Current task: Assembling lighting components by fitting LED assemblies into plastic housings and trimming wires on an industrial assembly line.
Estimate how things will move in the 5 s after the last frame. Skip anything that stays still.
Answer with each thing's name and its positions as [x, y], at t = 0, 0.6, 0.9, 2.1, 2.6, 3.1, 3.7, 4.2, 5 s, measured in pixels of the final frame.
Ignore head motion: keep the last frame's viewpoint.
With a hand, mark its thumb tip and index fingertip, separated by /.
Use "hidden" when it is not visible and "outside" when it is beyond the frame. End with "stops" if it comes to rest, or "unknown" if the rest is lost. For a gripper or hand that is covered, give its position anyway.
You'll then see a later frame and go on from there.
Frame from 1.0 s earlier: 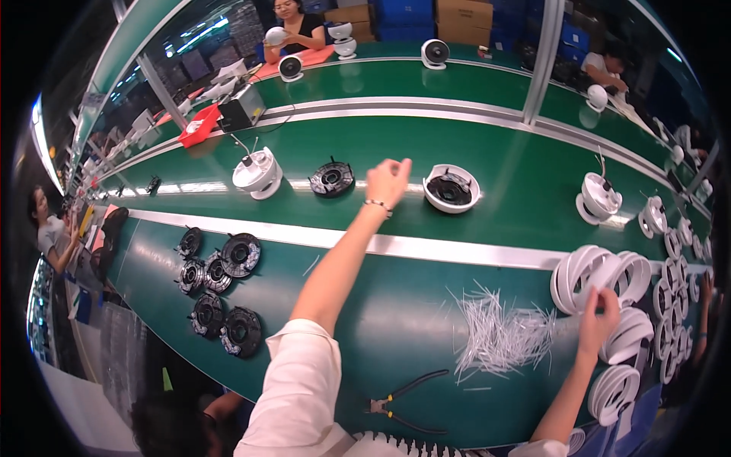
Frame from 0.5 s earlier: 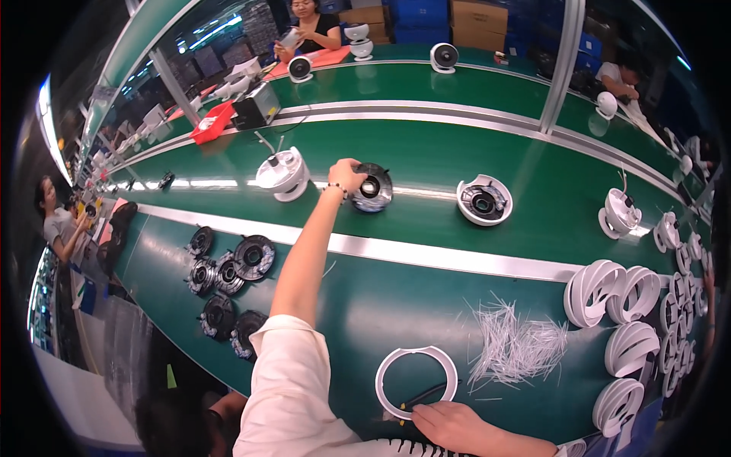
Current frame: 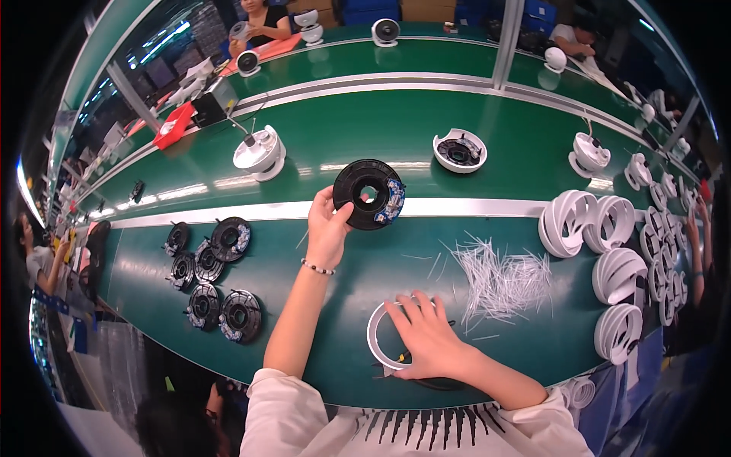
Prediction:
black disc with circuit board: [369, 194] [386, 207] [436, 260] [414, 273] [407, 276] [394, 258] [295, 185] [353, 171] [353, 171]
white plastic ring housing: [400, 335] [425, 300] [447, 260] [415, 278] [410, 279] [398, 266] [296, 185] [353, 170] [353, 170]
yellow and black cutting pliers: [400, 368] [400, 368] [400, 368] [400, 368] [400, 368] [400, 368] [400, 368] [415, 356] [510, 212]
white domed base with wires: [259, 153] [259, 153] [259, 153] [259, 153] [259, 153] [259, 153] [259, 153] [259, 153] [442, 201]
left hand: [351, 202]/[343, 186] [371, 220]/[358, 201] [418, 280]/[428, 240] [365, 230]/[434, 238] [385, 251]/[427, 243] [375, 228]/[407, 243] [277, 188]/[290, 183] [297, 166]/[279, 167] [408, 237]/[412, 203]
right hand: [401, 373]/[391, 303] [415, 342]/[448, 258] [428, 300]/[488, 223] [409, 327]/[449, 232] [404, 319]/[439, 234] [420, 279]/[415, 255] [421, 387]/[400, 326] [450, 371]/[430, 337] [533, 253]/[542, 206]

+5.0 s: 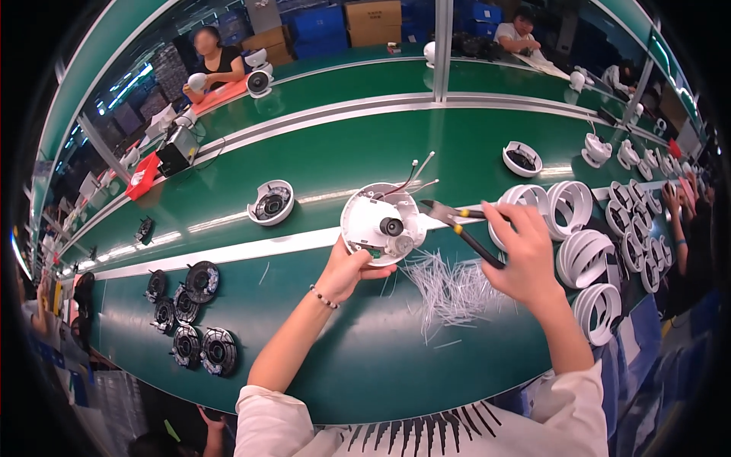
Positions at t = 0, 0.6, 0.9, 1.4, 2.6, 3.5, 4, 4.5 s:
yellow and black cutting pliers: [461, 221] [436, 226] [518, 243] [405, 349] [374, 377] stops
white domed base with wires: [383, 224] [386, 244] [348, 198] [413, 164] [396, 200] stops
black disc with circuit board: [218, 351] [218, 351] [218, 351] [218, 351] [224, 348] [232, 283] [266, 285] [263, 273]
white plastic ring housing: hidden hidden hidden hidden [536, 204] [339, 331] [334, 333] [360, 272]
left hand: [369, 260]/[370, 226] [376, 273]/[373, 231] [358, 234]/[321, 195] [407, 173]/[413, 176] [218, 342]/[200, 321] [216, 287]/[211, 275] [249, 295]/[236, 276] [274, 290]/[248, 275]
right hand: [492, 256]/[491, 209] [466, 257]/[462, 216] [497, 281]/[506, 242] [428, 367]/[419, 334] [532, 187]/[532, 197] [378, 360]/[366, 355] [352, 365]/[330, 299] [361, 310]/[362, 230]

